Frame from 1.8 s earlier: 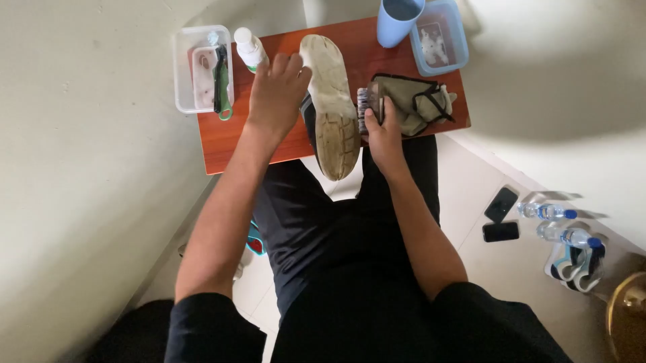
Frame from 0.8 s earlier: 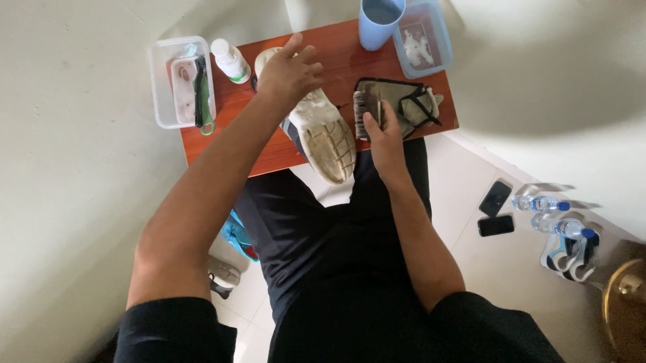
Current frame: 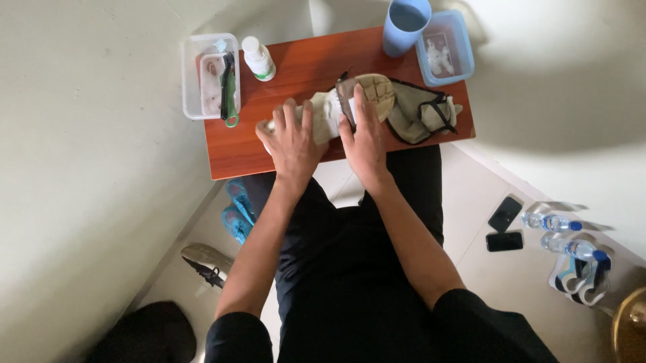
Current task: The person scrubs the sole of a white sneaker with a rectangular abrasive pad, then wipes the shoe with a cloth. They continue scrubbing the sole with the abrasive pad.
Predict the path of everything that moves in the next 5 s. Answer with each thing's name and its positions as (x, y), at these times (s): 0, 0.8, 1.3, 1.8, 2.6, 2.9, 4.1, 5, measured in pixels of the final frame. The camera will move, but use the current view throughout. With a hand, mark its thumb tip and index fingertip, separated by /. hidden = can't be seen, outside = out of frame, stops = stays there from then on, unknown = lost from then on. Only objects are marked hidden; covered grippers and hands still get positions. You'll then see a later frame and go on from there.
sneaker with white sole: (325, 113) (327, 120) (331, 124) (325, 126) (335, 125) stops
brown rectangular scrub brush: (349, 101) (349, 111) (356, 119) (340, 127) (353, 131) stops
left hand: (315, 134)/(305, 104) (312, 155)/(292, 114) (312, 153)/(293, 116) stops
right hand: (341, 116)/(357, 82) (344, 123)/(352, 97) (348, 130)/(361, 103) (333, 139)/(345, 109) (343, 141)/(359, 116) stops

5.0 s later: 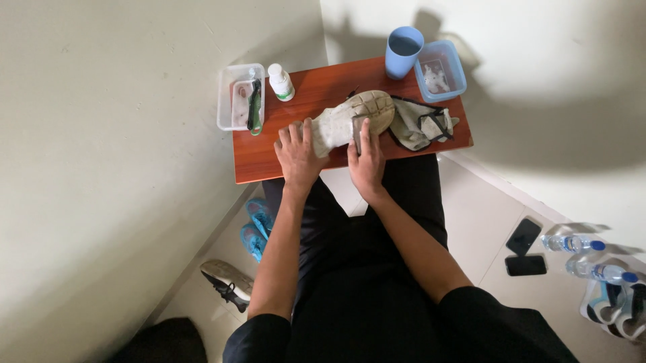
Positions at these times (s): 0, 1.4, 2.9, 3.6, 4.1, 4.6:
brown rectangular scrub brush: (360, 133) (352, 145) (344, 128) (339, 114) (346, 143) (341, 135)
right hand: (353, 140)/(366, 116) (347, 155)/(354, 133) (340, 140)/(345, 113) (337, 125)/(340, 98) (342, 154)/(347, 128) (337, 147)/(341, 121)

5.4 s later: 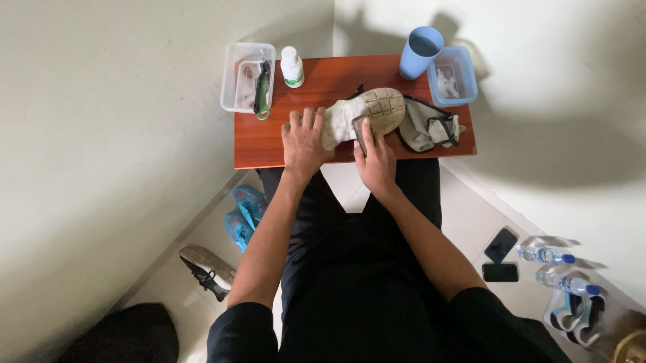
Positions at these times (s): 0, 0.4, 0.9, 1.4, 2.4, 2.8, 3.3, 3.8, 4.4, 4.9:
brown rectangular scrub brush: (362, 132) (352, 122) (366, 114) (362, 121) (359, 133) (362, 127) (364, 128) (360, 127) (371, 128) (344, 138)
right hand: (355, 143)/(365, 120) (346, 135)/(354, 109) (360, 124)/(370, 97) (356, 130)/(366, 105) (349, 142)/(363, 119) (355, 136)/(367, 110) (357, 137)/(371, 111) (355, 137)/(365, 112) (363, 136)/(376, 113) (338, 149)/(345, 125)

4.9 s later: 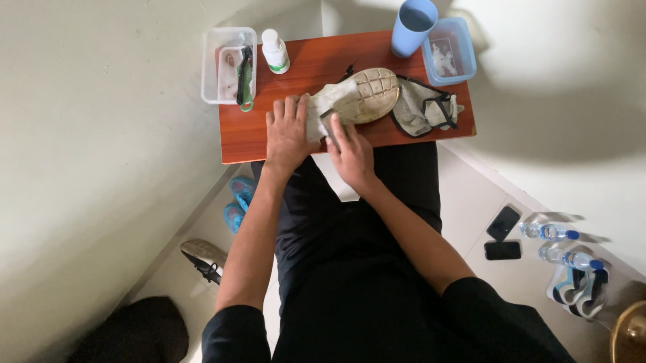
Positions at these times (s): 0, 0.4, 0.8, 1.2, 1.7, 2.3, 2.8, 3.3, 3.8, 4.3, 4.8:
sneaker with white sole: (338, 103) (337, 103) (335, 105) (338, 101) (338, 108) (332, 112) (319, 115) (343, 102) stops
brown rectangular scrub brush: (332, 127) (318, 132) (354, 109) (325, 126) (361, 116) (359, 106) (327, 74) (224, 40) (222, 54) (222, 61) (222, 61)
left hand: (316, 149)/(306, 98) (316, 147)/(306, 98) (316, 147)/(307, 99) (319, 149)/(307, 98) (319, 145)/(312, 104) (321, 131)/(312, 113) (294, 113)/(276, 92) (215, 76)/(211, 56) (209, 82)/(205, 67) (245, 55)/(246, 37) (412, 82)/(416, 69)
right hand: (327, 140)/(332, 114) (318, 141)/(324, 114) (346, 118)/(360, 91) (322, 139)/(329, 109) (371, 111)/(360, 106) (372, 100)/(352, 109) (333, 72)/(329, 70) (216, 41)/(228, 34) (210, 65)/(223, 65) (256, 41)/(259, 39) (423, 69)/(426, 64)

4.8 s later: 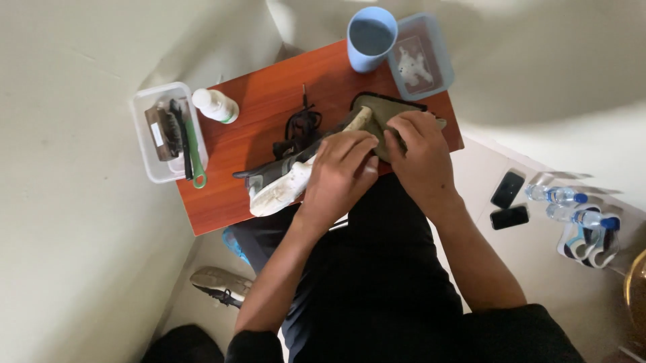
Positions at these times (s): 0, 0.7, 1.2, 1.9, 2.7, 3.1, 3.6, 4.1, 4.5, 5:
sneaker with white sole: (301, 166) (301, 166) (301, 166) (301, 166) (301, 166) (296, 151) (297, 142) (295, 139) stops
gray-green cloth with black trim: (386, 116) (395, 127) (402, 136) (400, 154) (292, 180) (297, 165) (302, 149) (298, 151) (294, 155) (297, 158)
left hand: (377, 156)/(379, 142) (384, 159)/(391, 152) (412, 154)/(414, 152) (380, 182)/(377, 180) (302, 206)/(280, 187) (283, 175)/(265, 152) (267, 149)/(264, 138) (265, 143)/(265, 134) (264, 143)/(264, 136) (256, 140)/(255, 149)
right hand: (388, 129)/(390, 124) (434, 150)/(430, 135) (418, 154)/(419, 150) (440, 132)/(430, 134) (295, 160)/(291, 142) (276, 169)/(279, 131) (263, 198)/(269, 148) (304, 204)/(291, 193) (320, 149)/(285, 114) (292, 178)/(279, 124)

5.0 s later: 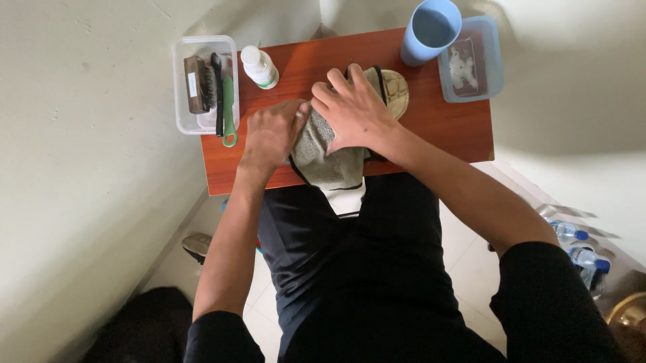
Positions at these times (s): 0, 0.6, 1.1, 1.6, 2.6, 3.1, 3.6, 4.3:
gray-green cloth with black trim: (333, 136) (342, 121) (339, 119) (339, 117) (371, 109) (357, 106) (319, 143) (341, 152)
left hand: (306, 106)/(298, 116) (284, 95)/(296, 92) (267, 99)/(276, 87) (264, 96)/(274, 84) (286, 96)/(287, 100) (304, 161)/(287, 105) (306, 163)/(274, 103) (306, 159)/(277, 107)
right hand: (325, 154)/(327, 97) (294, 164)/(311, 136) (304, 142)/(302, 140) (297, 151)/(299, 133) (365, 116)/(377, 87) (335, 120)/(336, 125) (325, 144)/(334, 143) (321, 155)/(305, 145)

